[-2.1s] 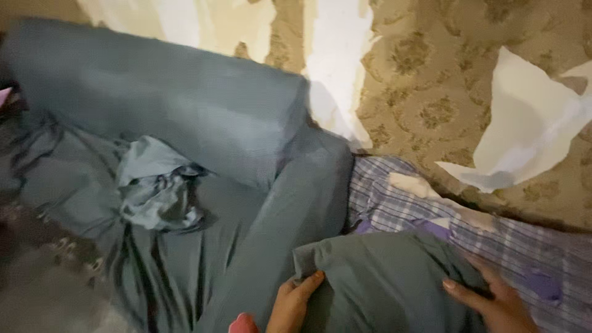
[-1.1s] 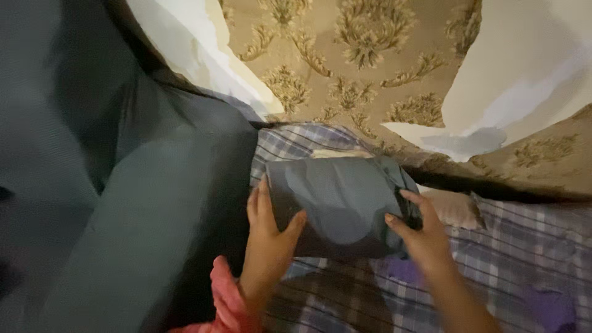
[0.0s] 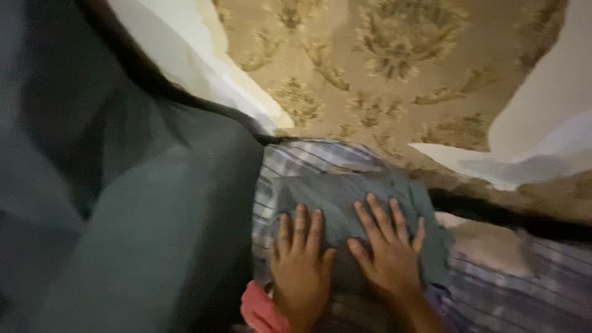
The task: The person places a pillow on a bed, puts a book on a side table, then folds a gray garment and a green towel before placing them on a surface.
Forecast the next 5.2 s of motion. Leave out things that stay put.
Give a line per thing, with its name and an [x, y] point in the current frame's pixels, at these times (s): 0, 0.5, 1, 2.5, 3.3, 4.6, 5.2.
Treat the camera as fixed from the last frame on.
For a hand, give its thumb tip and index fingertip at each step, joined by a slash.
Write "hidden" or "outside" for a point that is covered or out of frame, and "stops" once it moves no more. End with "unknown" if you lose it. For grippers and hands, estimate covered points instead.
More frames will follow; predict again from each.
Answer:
left hand: [334, 250]/[319, 207] [324, 253]/[299, 212] outside/[168, 287] unknown
right hand: [352, 238]/[362, 204] [359, 237]/[381, 201] outside/[300, 275] outside unknown

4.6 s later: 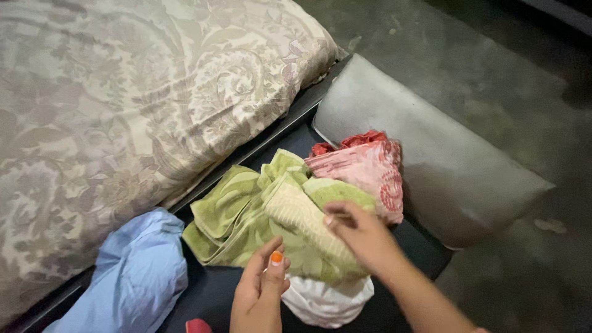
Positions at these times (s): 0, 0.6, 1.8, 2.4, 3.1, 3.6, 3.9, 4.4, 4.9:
green towel: [278, 217] [283, 213] [244, 237] [274, 270] [200, 290] [228, 291] [234, 287] [235, 293] [295, 268]
left hand: [276, 259]/[277, 239] [273, 243]/[277, 235] [245, 275]/[267, 261] [173, 246]/[146, 248] outside outside [158, 332]/[138, 311] [159, 318]/[149, 301] [199, 325]/[193, 308]
right hand: [328, 222]/[327, 208] [328, 221]/[329, 194] [281, 241]/[281, 222] [352, 264]/[333, 230] [297, 277]/[274, 280] [305, 260]/[312, 228] [312, 259]/[343, 235] [304, 274]/[314, 247] [375, 227]/[383, 196]

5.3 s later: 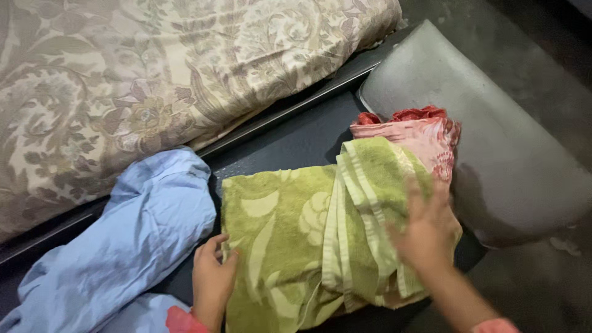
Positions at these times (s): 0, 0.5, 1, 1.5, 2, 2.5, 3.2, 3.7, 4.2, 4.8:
green towel: [328, 240] [333, 236] [330, 239] [326, 244] [325, 242] [286, 257] [272, 251] [268, 255] [277, 254] [269, 239]
left hand: [234, 251]/[223, 236] [247, 262]/[224, 242] [243, 267]/[222, 246] [241, 270]/[221, 254] [234, 277]/[208, 260] [217, 286]/[197, 271] [251, 288]/[203, 275] [237, 320]/[212, 275] [242, 313]/[218, 277] [215, 222]/[191, 195]
right hand: [387, 227]/[418, 179] [340, 231]/[380, 179] [399, 230]/[403, 180] [357, 234]/[358, 204] [394, 238]/[425, 195] [291, 252]/[306, 194] [308, 256]/[330, 218] [323, 316]/[317, 293] [346, 301]/[336, 288] [298, 196]/[310, 175]

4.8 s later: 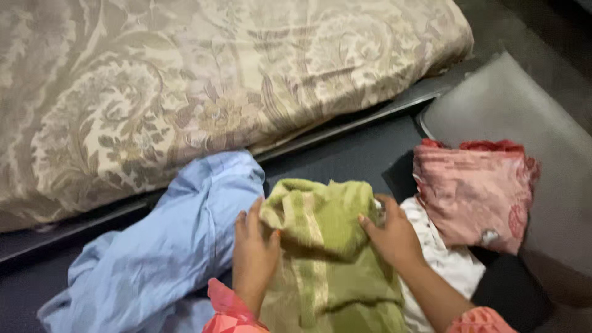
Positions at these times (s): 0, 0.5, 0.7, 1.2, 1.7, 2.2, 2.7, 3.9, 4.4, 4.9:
green towel: [328, 259] [331, 248] [335, 247] [334, 254] [331, 262] [325, 270] [329, 274] [387, 258] outside hidden
left hand: [276, 232]/[257, 201] [276, 207]/[268, 190] [260, 201]/[264, 202] [282, 258]/[251, 255] [292, 282]/[270, 261] [279, 289]/[264, 270] [280, 287]/[268, 268] [335, 278]/[317, 254] unknown
right hand: [361, 218]/[375, 198] [398, 207]/[398, 210] [408, 205]/[406, 209] [386, 249]/[399, 233] [390, 315]/[401, 282] outside outside [503, 268]/[491, 235] unknown

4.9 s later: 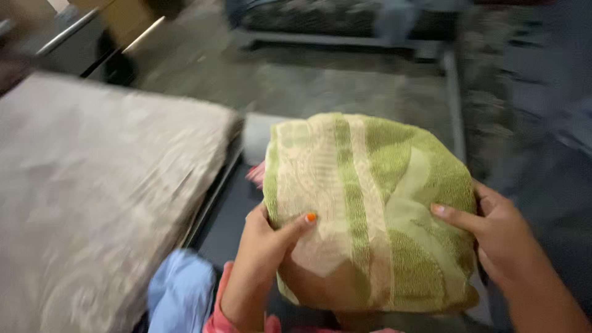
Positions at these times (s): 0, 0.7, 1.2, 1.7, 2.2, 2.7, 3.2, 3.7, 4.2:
green towel: [370, 213] outside outside hidden outside outside stops
left hand: [311, 217]/[304, 204] outside outside outside outside outside outside unknown
right hand: [438, 206]/[438, 188] outside unknown

